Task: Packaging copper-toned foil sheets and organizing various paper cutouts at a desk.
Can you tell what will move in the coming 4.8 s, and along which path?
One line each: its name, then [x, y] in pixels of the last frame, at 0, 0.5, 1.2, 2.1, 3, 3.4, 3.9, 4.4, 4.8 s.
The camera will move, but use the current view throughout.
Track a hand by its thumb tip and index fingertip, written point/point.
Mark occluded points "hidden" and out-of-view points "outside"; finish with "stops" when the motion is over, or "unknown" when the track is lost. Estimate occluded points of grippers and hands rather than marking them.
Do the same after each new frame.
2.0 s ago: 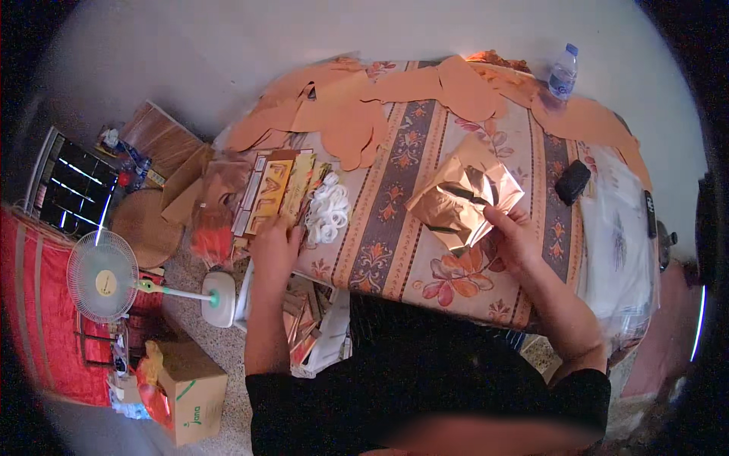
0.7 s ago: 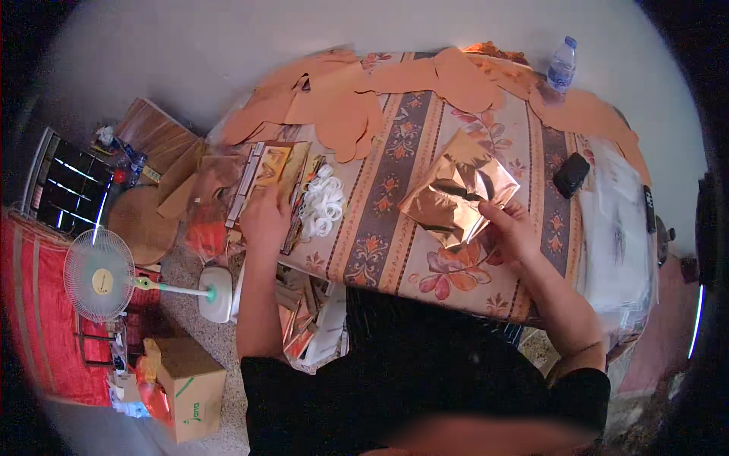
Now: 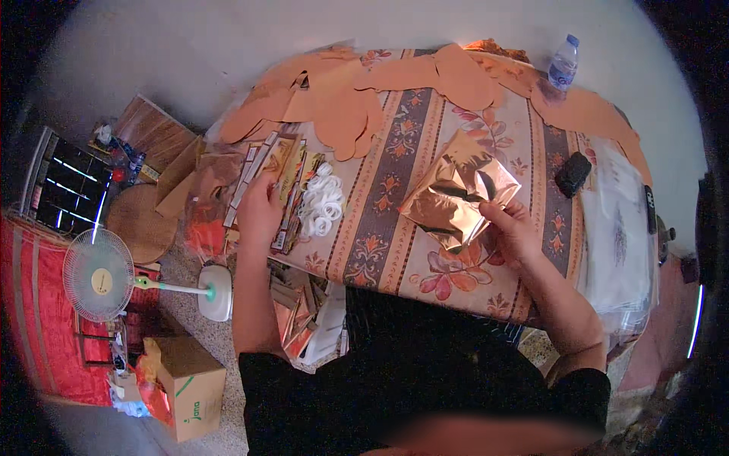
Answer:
folded copper foil sheet: [460, 193] [460, 192] [531, 139] [500, 195] [513, 181] [524, 165] [531, 183] [491, 219] [492, 221]
grey-backed printed packaging card: [263, 180] [263, 181] [329, 137] [477, 222] stops
small white ribbon coil: hidden hidden hidden hidden [373, 153] [421, 180] [480, 218] hidden hidden
left hand: [271, 192]/[271, 178] [277, 180]/[271, 174] [263, 158]/[264, 152] [340, 166]/[341, 160] [364, 149]/[367, 153] [470, 212]/[468, 204] [435, 242]/[444, 221] [445, 256]/[451, 225] [471, 245]/[479, 213]
right hand: [485, 200]/[483, 202] [484, 200]/[483, 204] [552, 168]/[546, 157] [524, 209]/[524, 203] [536, 197]/[533, 188] [550, 182]/[544, 171] [553, 188]/[547, 179] [511, 216]/[519, 221] [507, 219]/[514, 223]

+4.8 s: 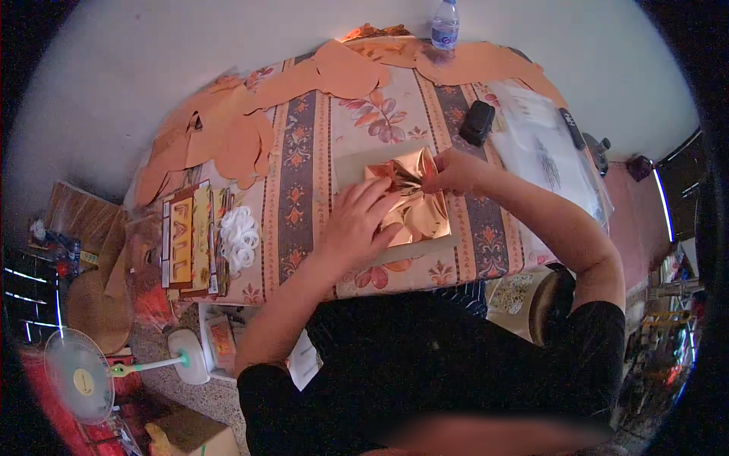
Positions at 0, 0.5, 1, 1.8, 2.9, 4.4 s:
left hand: [394, 226]/[391, 193] [400, 230]/[396, 192] [390, 240]/[390, 191] [394, 161]/[389, 160] [409, 167]/[406, 160] [382, 253]/[382, 177]
right hand: [423, 189]/[433, 189] [433, 187]/[432, 145] [430, 237]/[420, 169] [429, 242]/[418, 169] [429, 242]/[421, 165] [435, 227]/[425, 160]

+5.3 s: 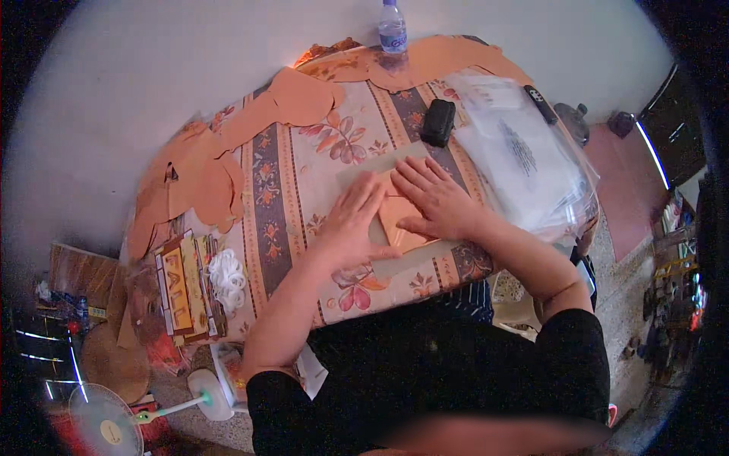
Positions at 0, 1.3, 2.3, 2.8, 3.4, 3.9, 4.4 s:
folded copper foil sheet: [401, 212] [389, 198] [405, 206] [398, 208] [389, 211] stops
grey-backed printed packaging card: [396, 210] [382, 198] [397, 209] [391, 211] [384, 213] stops
clear plastic bag with warning text: [519, 154] [527, 164] [281, 235] [288, 233] [287, 243] stops
left hand: [392, 253]/[375, 180] [502, 191]/[495, 185] [321, 249]/[318, 235] [360, 219]/[347, 200] [333, 222]/[322, 215] [322, 221]/[314, 219] [318, 219]/[310, 206]
right hand: [402, 222]/[398, 173] [390, 209]/[381, 176] [402, 219]/[398, 171] unknown

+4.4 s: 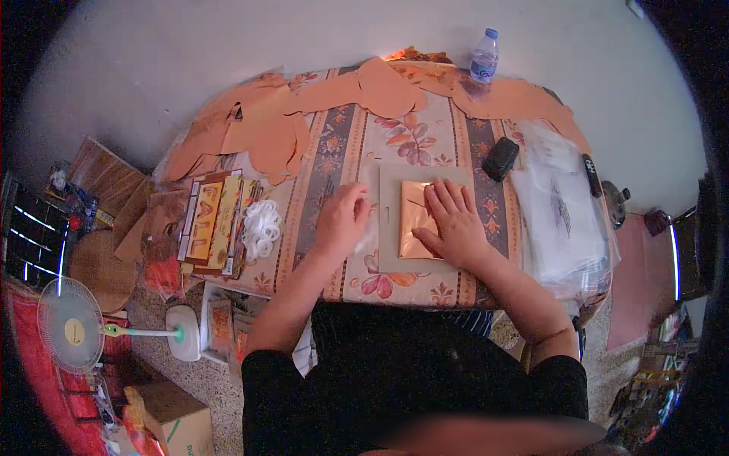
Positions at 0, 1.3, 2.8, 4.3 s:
clear plastic bag with warning text: [328, 214] [336, 217] [372, 221] [389, 225]
left hand: [366, 203]/[363, 189] [394, 213]/[388, 199] [407, 256]/[403, 203] [426, 253]/[415, 203]

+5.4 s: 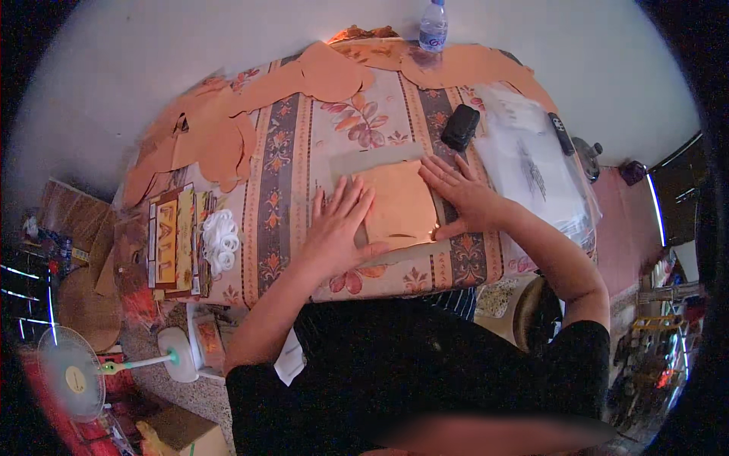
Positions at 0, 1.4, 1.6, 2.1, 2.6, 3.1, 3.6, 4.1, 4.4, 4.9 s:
folded copper foil sheet: [398, 204] [356, 215] [354, 221] [360, 201] [362, 193] stops
grey-backed printed packaging card: [388, 204] [358, 212] [355, 218] [357, 197] [360, 190] stops
clear plastic bag with warning text: [360, 210] [351, 216] [352, 220] [357, 201] [361, 193] stops
left hand: [384, 248]/[368, 187] [385, 247]/[368, 196] [380, 256]/[372, 203] [364, 255]/[369, 214] [381, 259]/[381, 234] [382, 261]/[384, 237] [379, 259]/[382, 235] [376, 260]/[379, 234] [378, 261]/[379, 234] [381, 278]/[382, 260]

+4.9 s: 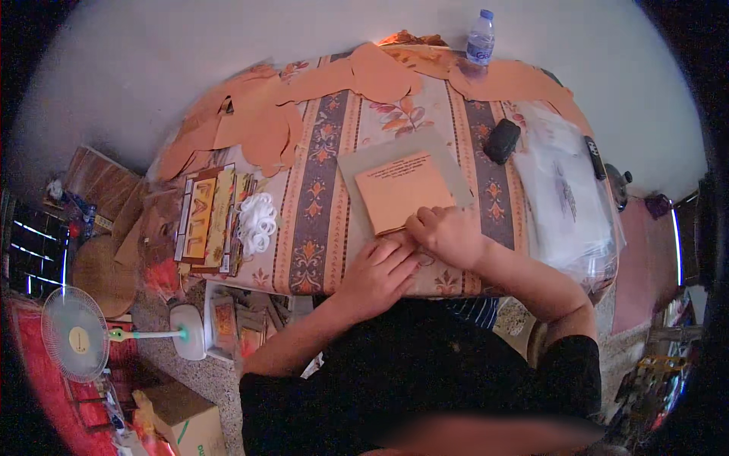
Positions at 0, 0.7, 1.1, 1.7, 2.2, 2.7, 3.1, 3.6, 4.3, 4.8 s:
clear plastic bag with warning text: [403, 194] [403, 190] [405, 184] stops
left hand: [412, 279]/[415, 261] [411, 279]/[417, 257] [424, 233]/[429, 209] [430, 225]/[432, 207] [435, 216]/[435, 203] stops
right hand: [422, 237]/[421, 228] [446, 238]/[446, 229] [460, 229]/[457, 217] [460, 224]/[454, 207] [480, 217]/[475, 201] [544, 150]/[553, 146] [543, 136]/[550, 131] [545, 174]/[542, 161] [535, 171]/[536, 163] [535, 162]/[538, 160]

